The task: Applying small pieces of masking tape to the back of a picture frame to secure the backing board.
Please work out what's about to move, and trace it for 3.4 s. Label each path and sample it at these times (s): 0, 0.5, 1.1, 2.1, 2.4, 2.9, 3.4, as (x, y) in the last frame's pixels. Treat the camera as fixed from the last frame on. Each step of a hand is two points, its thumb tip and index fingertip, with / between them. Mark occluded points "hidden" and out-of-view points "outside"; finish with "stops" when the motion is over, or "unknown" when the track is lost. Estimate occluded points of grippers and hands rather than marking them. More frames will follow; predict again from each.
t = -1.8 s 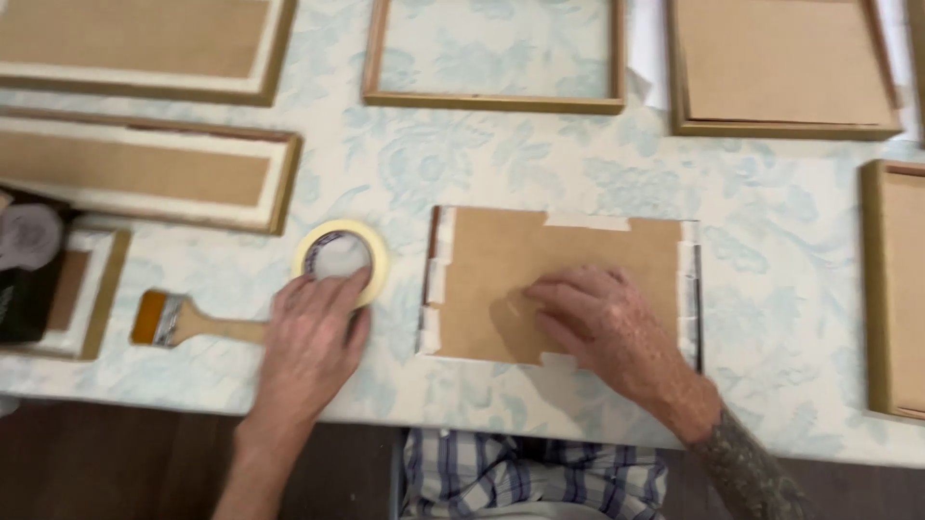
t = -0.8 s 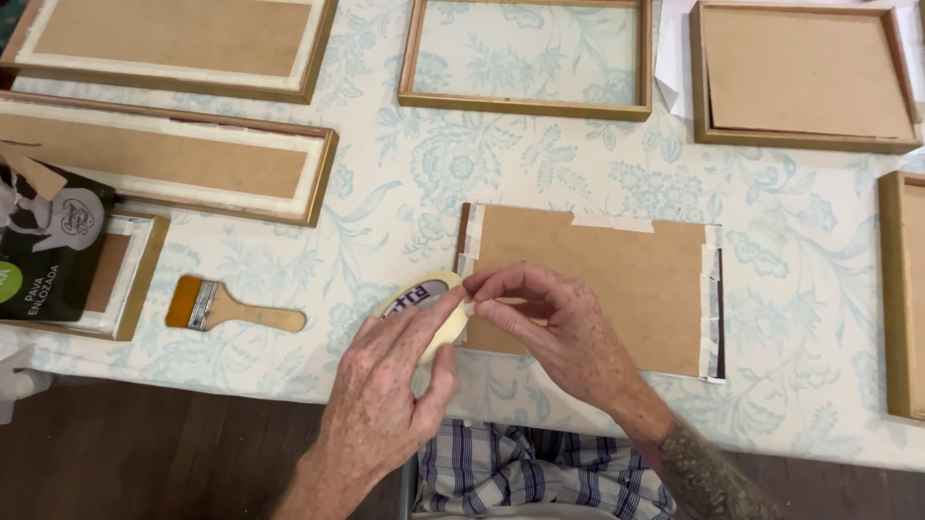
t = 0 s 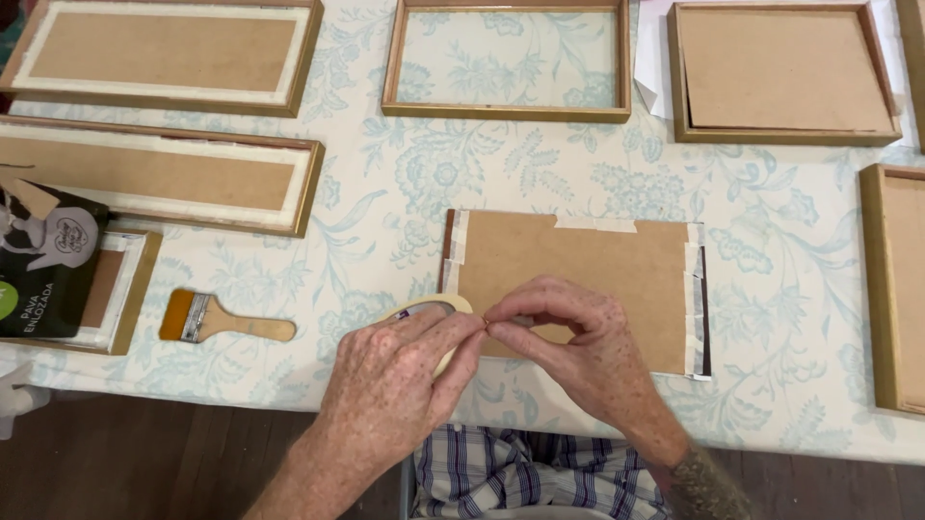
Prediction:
roll of masking tape: (426, 326) (369, 338) (348, 275) stops
taped backing board with dark red picture: (575, 292) (575, 292) (575, 292) (583, 290) (617, 281) (612, 195) (600, 142)
small piece of masking tape: (488, 324) hidden hidden (613, 209) (656, 199) (751, 204) (682, 90)
left hand: (477, 339)/(474, 331) (420, 324)/(434, 321) (445, 320)/(431, 272) (562, 352)/(585, 339) (598, 341)/(603, 343) (613, 204)/(633, 185) (616, 96)/(644, 72)
right hand: (491, 331)/(485, 320) (476, 387)/(485, 390) (652, 434)/(653, 408) (636, 237)/(652, 154) (650, 235)/(658, 149) (765, 216)/(764, 203) (690, 80)/(717, 62)

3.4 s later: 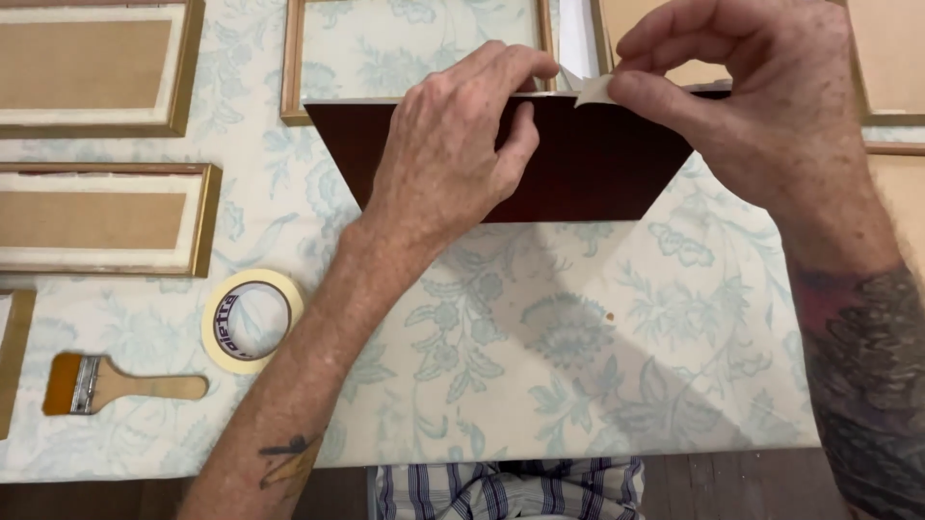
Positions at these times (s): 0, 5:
small piece of masking tape: (594, 91) (574, 91)
left hand: (523, 103)/(550, 73) (556, 92)/(518, 76)

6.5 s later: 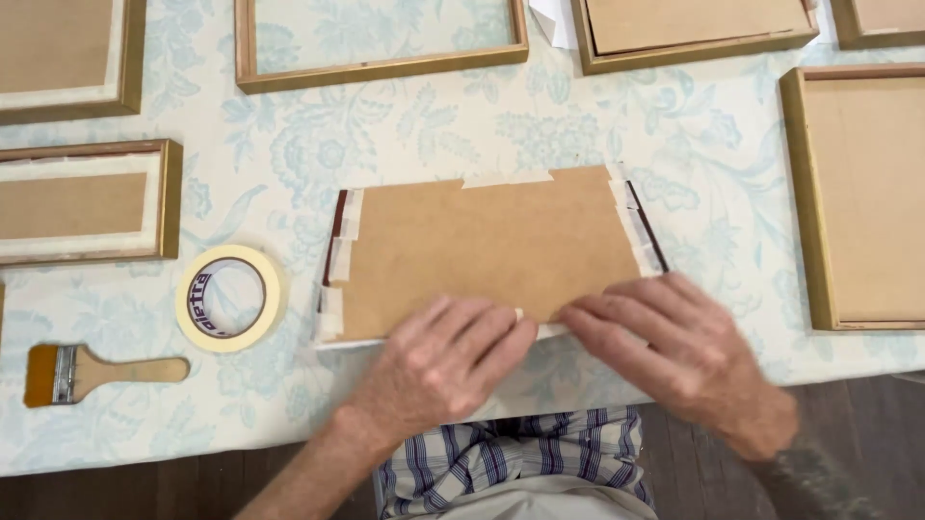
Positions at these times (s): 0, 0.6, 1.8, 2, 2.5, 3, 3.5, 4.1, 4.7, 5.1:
small piece of masking tape: (551, 329) (534, 333) (534, 322) (536, 322) (534, 325) (533, 322) (536, 322) (533, 324) (529, 330) (529, 332)
left hand: (513, 337)/(527, 321) (537, 352)/(523, 338) (528, 344)/(519, 340) (514, 345)/(523, 341) (516, 351)/(524, 344) (513, 341)/(521, 337) (520, 332)/(518, 346) (520, 332)/(513, 352) (520, 330)/(512, 334) (519, 326)/(512, 338)
right hand: (580, 328)/(569, 313) (550, 358)/(547, 330) (559, 359)/(548, 339) (556, 358)/(550, 340) (556, 352)/(545, 335) (544, 344)/(546, 331) (542, 339)/(548, 329) (542, 330)/(554, 332) (543, 330)/(569, 335) (541, 333)/(563, 321)

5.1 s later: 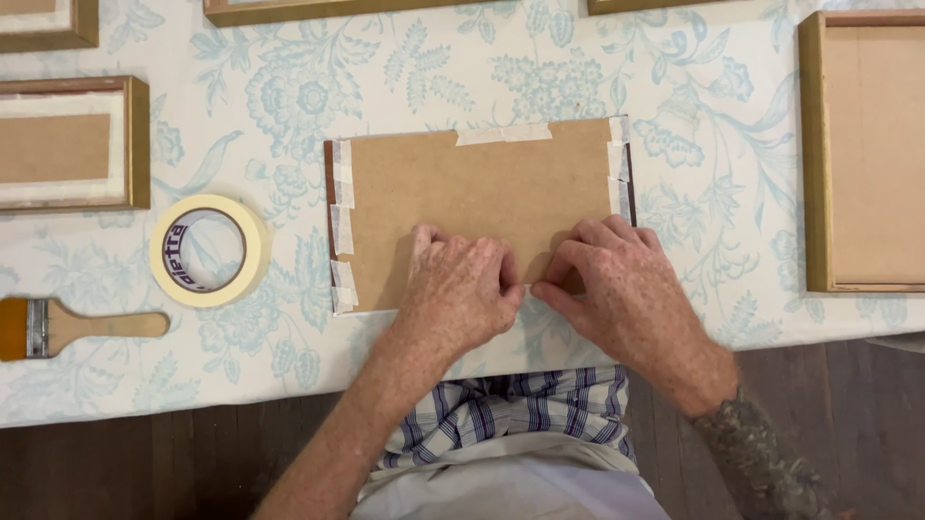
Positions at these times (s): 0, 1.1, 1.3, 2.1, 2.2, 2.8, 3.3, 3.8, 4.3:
taped backing board with dark red picture: (480, 214) (478, 213) (483, 220) (483, 220) (483, 220) (486, 238) (495, 174) (475, 84) (475, 79)
small piece of masking tape: (528, 289) (527, 292) (534, 302) (534, 302) (534, 302) (534, 302) (570, 185) outside outside
left hand: (515, 285)/(508, 297) (510, 298)/(484, 290) (502, 289)/(484, 283) (495, 307)/(499, 283) (492, 302)/(497, 284) (489, 321)/(490, 301) (499, 194)/(522, 173) (505, 20)/outside outside
right hand: (538, 292)/(561, 280) (543, 298)/(563, 274) (554, 294)/(567, 277) (550, 155)/(531, 135) (547, 143)/(528, 130) (544, 153)/(521, 142) (580, 101)/(538, 95) (627, 45)/outside outside

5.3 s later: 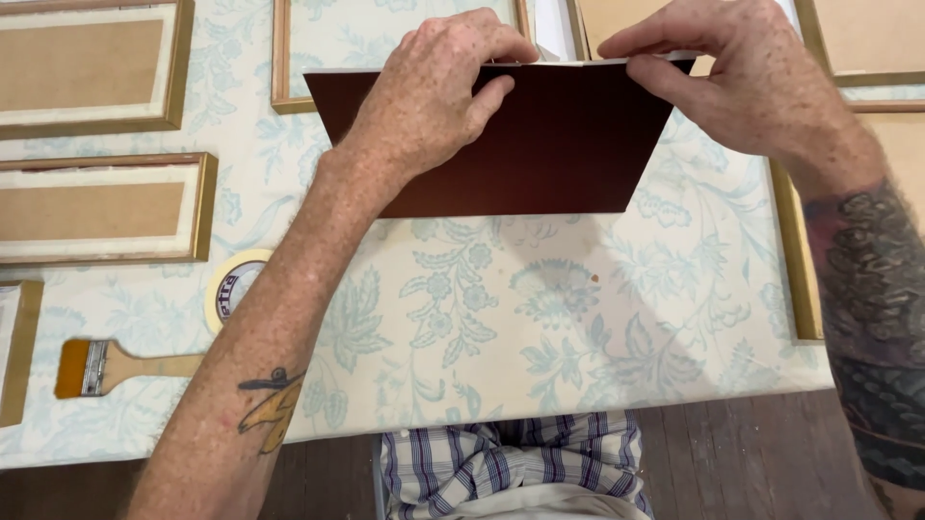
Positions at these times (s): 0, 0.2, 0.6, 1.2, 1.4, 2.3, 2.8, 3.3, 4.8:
taped backing board with dark red picture: (500, 144) (500, 144) (499, 147) (494, 167) (494, 171) (496, 173) (500, 183) (501, 287) (494, 283)
small piece of masking tape: (567, 62) (566, 62) (552, 62) (561, 114) (562, 120) (571, 127) (578, 145) (551, 356) (551, 352)
left hand: (510, 79)/(535, 59) (511, 78)/(535, 61) (516, 89)/(535, 63) (543, 126)/(535, 116) (544, 132)/(534, 129) (567, 139)/(545, 129) (557, 164)/(545, 152) (534, 355)/(538, 341) (539, 355)/(529, 345)
right hand: (636, 54)/(609, 51) (632, 61)/(610, 48) (574, 65)/(569, 63) (579, 126)/(579, 110) (579, 134)/(579, 121) (586, 138)/(582, 126) (598, 164)/(593, 144) (569, 368)/(575, 333) (582, 359)/(573, 349)

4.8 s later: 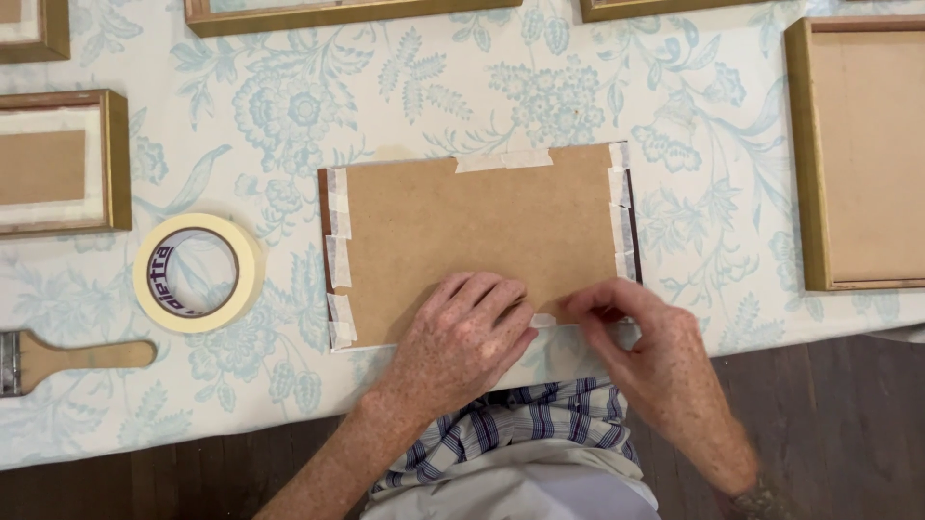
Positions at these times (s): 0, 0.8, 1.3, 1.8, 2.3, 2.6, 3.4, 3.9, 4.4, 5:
taped backing board with dark red picture: (478, 244) (476, 244) (474, 248) (478, 246) (477, 248) (477, 247) (484, 150) (468, 123) stops
small piece of masking tape: (543, 319) (537, 318) (537, 322) (523, 323) (522, 328) (528, 327) (563, 114) (556, 43) stops
left hand: (531, 323)/(519, 313) (523, 330)/(526, 307) (519, 327)/(523, 321) (508, 334)/(513, 310) (510, 334)/(509, 319) (516, 329)/(514, 334) (552, 107)/(544, 110) (549, 29)/(539, 52) (550, 25)/(536, 49) (542, 19)/(535, 43)
right hand: (577, 324)/(567, 314) (546, 320)/(558, 318) (546, 328)/(552, 322) (533, 329)/(537, 316) (537, 340)/(536, 327) (539, 340)/(537, 328) (580, 102)/(571, 113) (566, 22)/(566, 50) (568, 18)/(567, 46) (572, 46)/(586, 53)

